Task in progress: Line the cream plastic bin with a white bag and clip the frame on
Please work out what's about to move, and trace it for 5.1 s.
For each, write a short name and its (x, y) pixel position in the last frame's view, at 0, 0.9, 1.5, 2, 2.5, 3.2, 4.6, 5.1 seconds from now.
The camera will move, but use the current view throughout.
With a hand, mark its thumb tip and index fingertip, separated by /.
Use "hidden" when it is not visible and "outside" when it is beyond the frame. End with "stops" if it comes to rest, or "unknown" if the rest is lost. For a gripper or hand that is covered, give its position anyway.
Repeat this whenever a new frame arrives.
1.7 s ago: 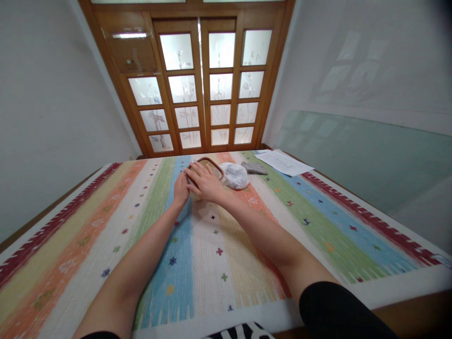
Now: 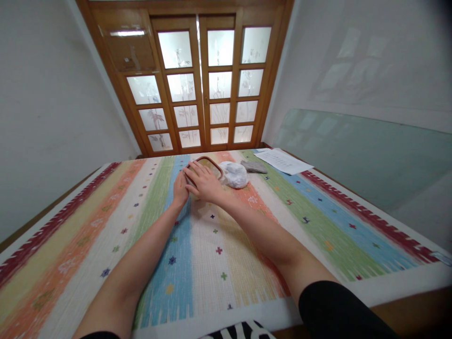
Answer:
right hand: (187, 186)/(184, 169) (187, 185)/(184, 169) (191, 177)/(192, 164) (196, 172)/(197, 160) (196, 172)/(197, 161) (196, 173)/(196, 162) (193, 174)/(195, 175) (193, 174)/(195, 177)

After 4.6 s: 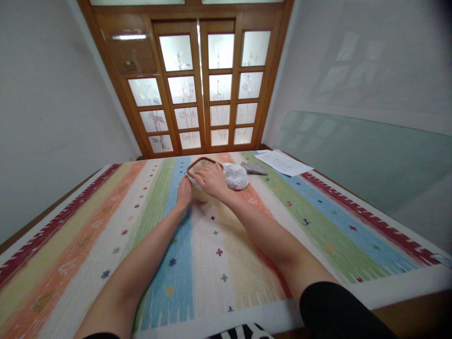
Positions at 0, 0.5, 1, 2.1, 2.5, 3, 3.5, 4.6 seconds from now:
left hand: (187, 179)/(192, 175) (187, 179)/(192, 174) (187, 178)/(193, 176) (187, 176)/(192, 174) (188, 176)/(193, 173) (188, 176)/(193, 174) (189, 176)/(194, 174) (200, 180)/(202, 179)
right hand: (194, 175)/(195, 176) (193, 175)/(196, 179) (193, 176)/(196, 180) (192, 178)/(194, 179) (193, 178)/(194, 179) (193, 179)/(195, 179) (196, 173)/(198, 166) (199, 171)/(201, 161)

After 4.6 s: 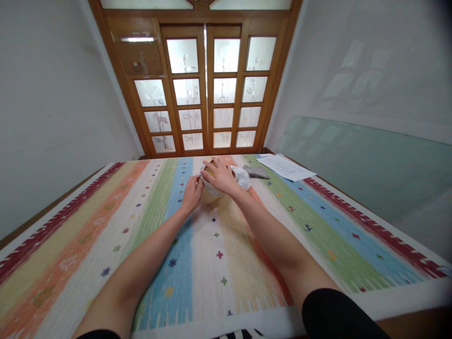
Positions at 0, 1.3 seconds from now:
right hand: (203, 172)/(204, 162) (223, 165)/(220, 163)

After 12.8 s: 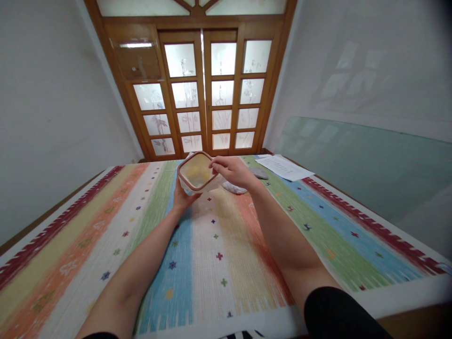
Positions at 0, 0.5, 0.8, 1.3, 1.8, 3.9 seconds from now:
cream plastic bin with white liner and brown rim frame: (196, 174) (214, 185) (218, 189) (190, 173) (199, 183) (234, 167)
left hand: (202, 193)/(180, 172) (208, 202)/(196, 179) (211, 204)/(204, 180) (197, 187)/(176, 171) (192, 187)/(191, 178) (193, 192)/(194, 190)
right hand: (214, 166)/(209, 170) (204, 196)/(202, 197) unknown

